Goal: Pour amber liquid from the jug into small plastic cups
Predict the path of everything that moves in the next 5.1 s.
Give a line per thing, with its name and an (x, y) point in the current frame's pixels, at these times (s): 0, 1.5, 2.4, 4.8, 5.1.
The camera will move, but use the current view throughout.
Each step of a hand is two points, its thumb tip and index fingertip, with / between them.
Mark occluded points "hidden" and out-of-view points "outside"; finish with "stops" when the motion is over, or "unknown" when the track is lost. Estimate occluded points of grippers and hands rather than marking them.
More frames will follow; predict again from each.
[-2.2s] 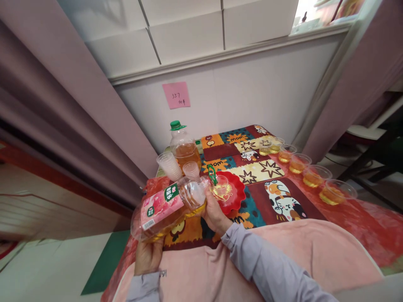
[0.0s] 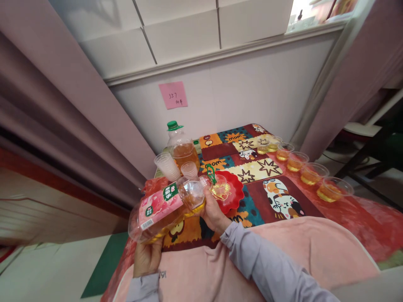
clear jug with pink label and green handle: (168, 206) (168, 206) (168, 206) (158, 209) (154, 212)
right hand: (204, 185)/(191, 187) (204, 184)/(191, 186) (204, 184)/(191, 185) (173, 206)/(177, 181) (213, 182)/(216, 171)

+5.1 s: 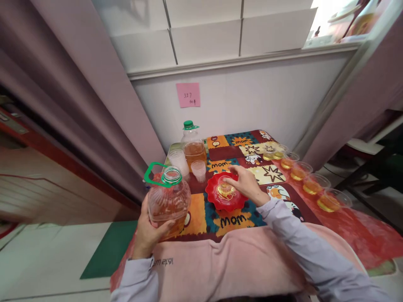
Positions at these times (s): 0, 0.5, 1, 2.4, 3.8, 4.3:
clear jug with pink label and green handle: (168, 202) (170, 201) hidden (174, 199) stops
small clear plastic cup: (225, 186) (223, 186) (239, 171) (276, 153) (276, 163) (276, 163)
small clear plastic cup: (198, 169) (198, 169) (198, 169) (198, 169) (197, 169) (197, 156)
right hand: (222, 181)/(225, 171) (222, 188)/(225, 177) (238, 170)/(243, 164) (269, 160)/(277, 155) (199, 171)/(197, 173) (203, 161)/(203, 162)

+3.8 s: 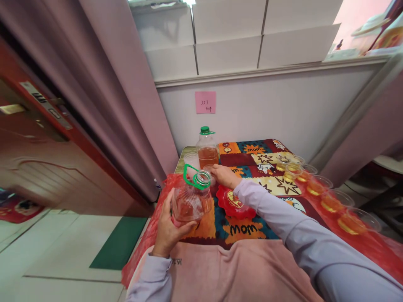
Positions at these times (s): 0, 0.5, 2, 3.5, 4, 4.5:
clear jug with pink label and green handle: (191, 200) (191, 201) (199, 198) (204, 203) (197, 205) (196, 202)
small clear plastic cup: (210, 172) (212, 159) (241, 194) stops
left hand: (194, 218)/(173, 190) (194, 218)/(172, 190) (202, 218)/(182, 187) (178, 210)/(182, 201) (170, 211)/(170, 201) (174, 213)/(173, 201)
right hand: (212, 174)/(210, 176) (217, 164)/(217, 165) (237, 194)/(247, 174) (220, 212)/(224, 182) (219, 210)/(221, 185) (220, 204)/(221, 186)

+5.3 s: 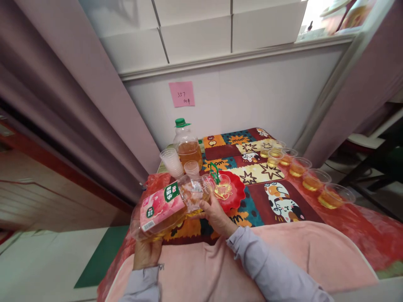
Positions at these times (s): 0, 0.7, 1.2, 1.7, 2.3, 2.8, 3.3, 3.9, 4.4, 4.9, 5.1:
right hand: (197, 201)/(202, 182) (200, 198)/(201, 183) (200, 197)/(201, 182) (200, 195)/(200, 182) stops

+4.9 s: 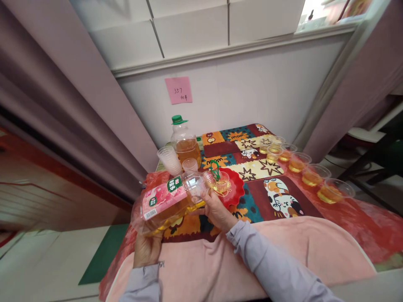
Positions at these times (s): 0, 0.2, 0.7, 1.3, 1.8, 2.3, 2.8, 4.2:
clear jug with pink label and green handle: (172, 199) (172, 199) (172, 199) (173, 199) (173, 199) (173, 200) (174, 199) (161, 198)
left hand: (145, 213)/(146, 200) (145, 212)/(148, 202) (147, 211)/(143, 198) (144, 214)/(143, 200) (144, 213)/(147, 202) (144, 217)/(148, 206) (138, 218)/(152, 204) (167, 212)/(145, 181)
right hand: (200, 192)/(198, 182) (200, 192)/(198, 183) (200, 191)/(198, 180) (200, 191)/(198, 180) (200, 191)/(197, 184) (198, 194)/(198, 181) (180, 207)/(197, 177) (218, 178)/(221, 163)

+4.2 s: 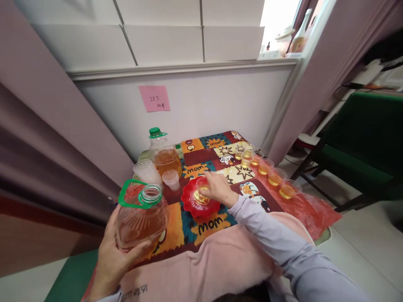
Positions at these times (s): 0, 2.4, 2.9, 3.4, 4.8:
clear jug with pink label and green handle: (142, 221) (142, 222) (146, 222) (149, 217) (154, 222)
small clear plastic cup: (203, 188) (253, 172) stops
small clear plastic cup: (171, 180) (170, 179) (187, 173) (203, 195) (201, 199)
left hand: (151, 235)/(123, 204) (150, 247)/(118, 213) (155, 242)/(121, 210) (159, 239)/(126, 208) (132, 245)/(112, 212)
right hand: (201, 190)/(203, 175) (173, 185)/(171, 187) (191, 178)/(189, 180) (207, 199)/(201, 196) (164, 219)/(167, 199)

